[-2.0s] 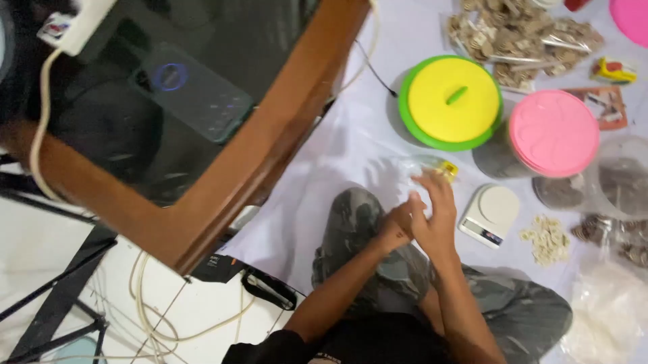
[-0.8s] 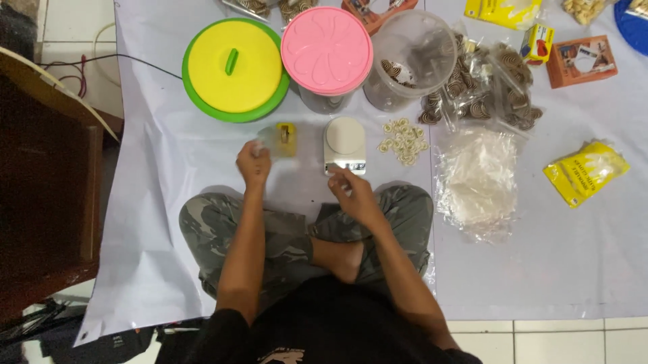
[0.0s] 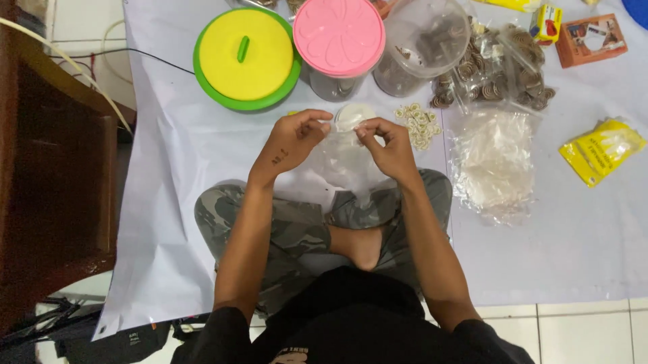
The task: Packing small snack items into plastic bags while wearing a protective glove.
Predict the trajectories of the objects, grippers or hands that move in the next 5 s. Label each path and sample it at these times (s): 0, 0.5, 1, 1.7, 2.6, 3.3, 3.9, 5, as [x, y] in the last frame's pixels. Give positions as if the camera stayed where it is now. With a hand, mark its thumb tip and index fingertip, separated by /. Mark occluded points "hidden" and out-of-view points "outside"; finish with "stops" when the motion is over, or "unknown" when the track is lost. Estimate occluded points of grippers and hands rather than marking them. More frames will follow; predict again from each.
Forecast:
clear plastic glove: [346, 154] [353, 152] [345, 162] [300, 227] [375, 149] [367, 130] [373, 133] [389, 134]
left hand: [325, 129]/[331, 118] [341, 135]/[345, 137] [338, 123]/[342, 125] [295, 168]/[292, 168] [346, 124]/[346, 120] [342, 109]/[344, 103] [340, 94]/[347, 93] [360, 106]/[361, 99]
right hand: [358, 133]/[356, 130] [365, 124]/[361, 120] [364, 125]/[363, 119] [297, 262]/[292, 222] [420, 111]/[378, 106] [388, 114]/[384, 107] [400, 98]/[395, 95] [407, 93]/[401, 83]

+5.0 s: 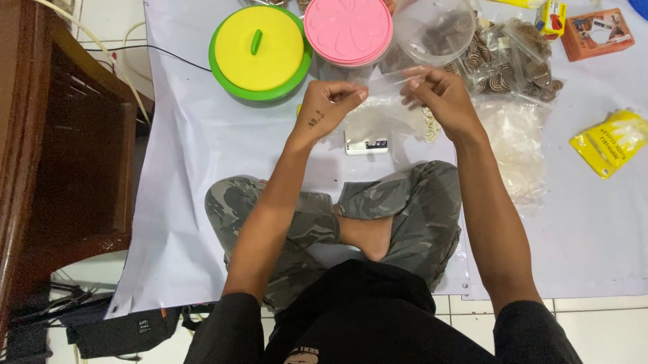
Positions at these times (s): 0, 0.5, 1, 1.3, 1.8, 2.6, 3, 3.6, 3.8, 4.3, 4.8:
clear plastic glove: [388, 109] [381, 100] [375, 109] [369, 134] [349, 104] [365, 137] [363, 136] [349, 128] [347, 128] [349, 128] [357, 120]
left hand: [364, 97]/[365, 90] [357, 90]/[360, 76] [346, 112]/[347, 110] [356, 111]/[364, 105] [309, 70]/[313, 70] [354, 127]/[358, 114] [349, 119]/[352, 117] [347, 108]/[351, 105] [347, 104]/[352, 102] [353, 112]/[362, 108] [374, 140]/[365, 114]
right hand: [411, 83]/[405, 75] [407, 78]/[404, 80] [415, 83]/[410, 86] [380, 98]/[376, 100] [399, 114]/[394, 110] [378, 124]/[372, 120] [380, 119]/[375, 114] [353, 135]/[353, 115] [354, 146]/[353, 140] [351, 139]/[343, 138] [369, 110]/[362, 111]

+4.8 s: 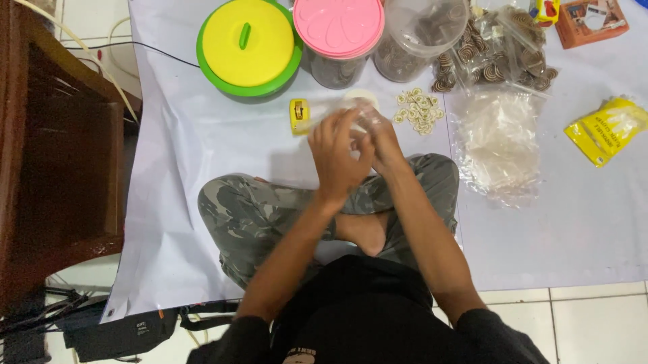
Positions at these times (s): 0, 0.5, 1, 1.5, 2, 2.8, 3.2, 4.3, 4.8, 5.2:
clear plastic glove: [352, 116] [357, 116] [376, 99] [391, 102] [416, 103] hidden hidden hidden hidden hidden
left hand: [370, 135]/[360, 109] [355, 137]/[364, 137] [377, 135]/[391, 135] [393, 155]/[402, 142] [404, 164]/[417, 154] [390, 182]/[385, 167] [393, 172]/[373, 152] [434, 213]/[435, 206] [410, 223]/[412, 215] [442, 206]/[425, 173]
right hand: [363, 105]/[357, 107] [389, 116]/[369, 111] [398, 101]/[391, 98] [442, 86]/[399, 57] [479, 77]/[429, 31] [474, 75]/[444, 22] [491, 74]/[433, 15] [588, 151]/[550, 82] outside [586, 150]/[552, 75]

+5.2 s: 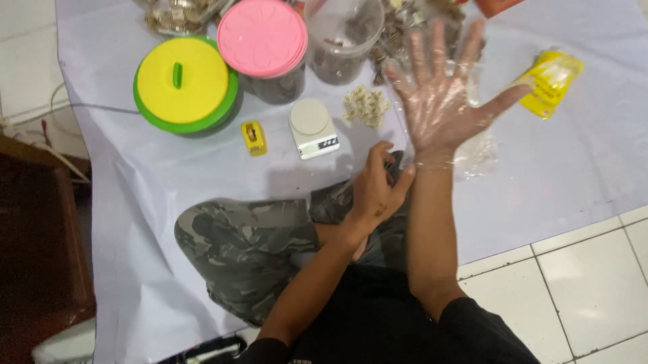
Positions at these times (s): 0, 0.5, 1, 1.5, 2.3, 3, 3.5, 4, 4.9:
clear plastic bag: hidden hidden hidden hidden [450, 105] [435, 116] [406, 127] [341, 155] [323, 136]
left hand: [410, 170]/[389, 143] [363, 173]/[358, 166] [357, 173]/[337, 157] [349, 171]/[351, 168] [366, 182]/[361, 167] [358, 182]/[355, 180] [370, 157]/[354, 136] [326, 170]/[324, 174] [302, 155]/[299, 167]
right hand: [526, 85]/[477, 22] [437, 86]/[401, 55] [341, 97]/[356, 67] [360, 97]/[390, 69] [388, 75]/[391, 71] [434, 106]/[435, 111] [443, 110]/[424, 127] [365, 136]/[355, 126] [352, 123]/[365, 102]

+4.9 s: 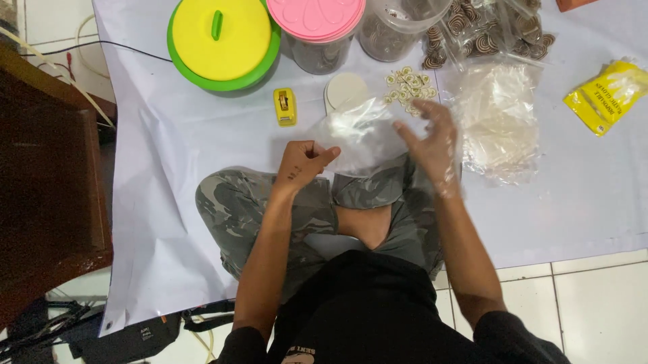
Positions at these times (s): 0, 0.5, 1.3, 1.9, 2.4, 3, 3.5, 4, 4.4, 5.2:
clear plastic bag: [362, 136] [353, 167] [342, 156] [344, 157] [345, 158] [345, 160] [345, 160] [353, 151] [363, 135] [388, 149]
small round yellow label: hidden hidden hidden hidden hidden hidden hidden hidden [393, 84] [386, 123]
left hand: [334, 150]/[329, 162] [353, 153]/[354, 148] [331, 148]/[329, 131] [333, 152]/[331, 132] [333, 154]/[332, 134] [331, 155]/[330, 136] [332, 155]/[330, 137] [341, 143]/[339, 124] [349, 123]/[345, 101] [371, 125]/[374, 100]
right hand: [394, 126]/[411, 104] [350, 166]/[355, 158] [377, 110]/[374, 103] [374, 111]/[372, 104] [368, 110]/[365, 107] [387, 102]/[385, 97] [379, 100]/[385, 94] [387, 98]/[388, 100] [396, 87]/[397, 90] [389, 126]/[387, 127]

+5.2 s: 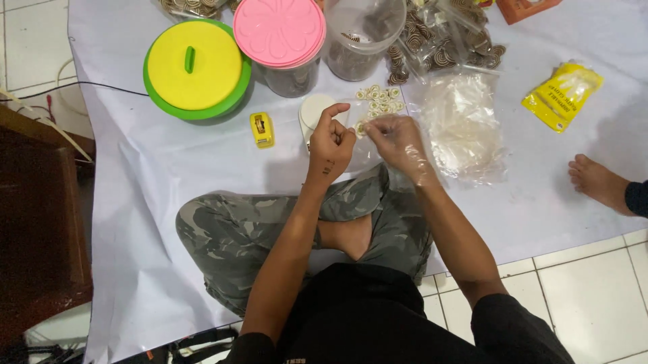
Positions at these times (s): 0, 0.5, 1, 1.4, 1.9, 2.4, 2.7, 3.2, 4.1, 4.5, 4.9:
clear plastic bag: [364, 150] [389, 133] [369, 127] [377, 135] [387, 119] [404, 122] [403, 126] [398, 131] [344, 181] [318, 154] [310, 150]
small round yellow label: [361, 128] [373, 119] [384, 110] [375, 134] [363, 143] [367, 149] [370, 154] [368, 151] hidden hidden [313, 135]
left hand: [348, 131]/[348, 108] [367, 138]/[364, 101] [319, 104]/[321, 101] [331, 120]/[339, 118] [342, 124]/[350, 113] [355, 139]/[368, 129] [364, 157]/[377, 147] [363, 164]/[370, 168] [345, 161]/[317, 132] [316, 174]/[292, 141] [304, 159]/[301, 144]
right hand: [365, 131]/[363, 133] [358, 131]/[359, 134] [395, 104]/[395, 101] [389, 116]/[390, 107] [402, 116]/[402, 74] [420, 133]/[413, 77] [426, 132]/[421, 72] [421, 134]/[416, 84] [349, 174]/[324, 140] [334, 152]/[327, 148] [331, 157]/[306, 141]

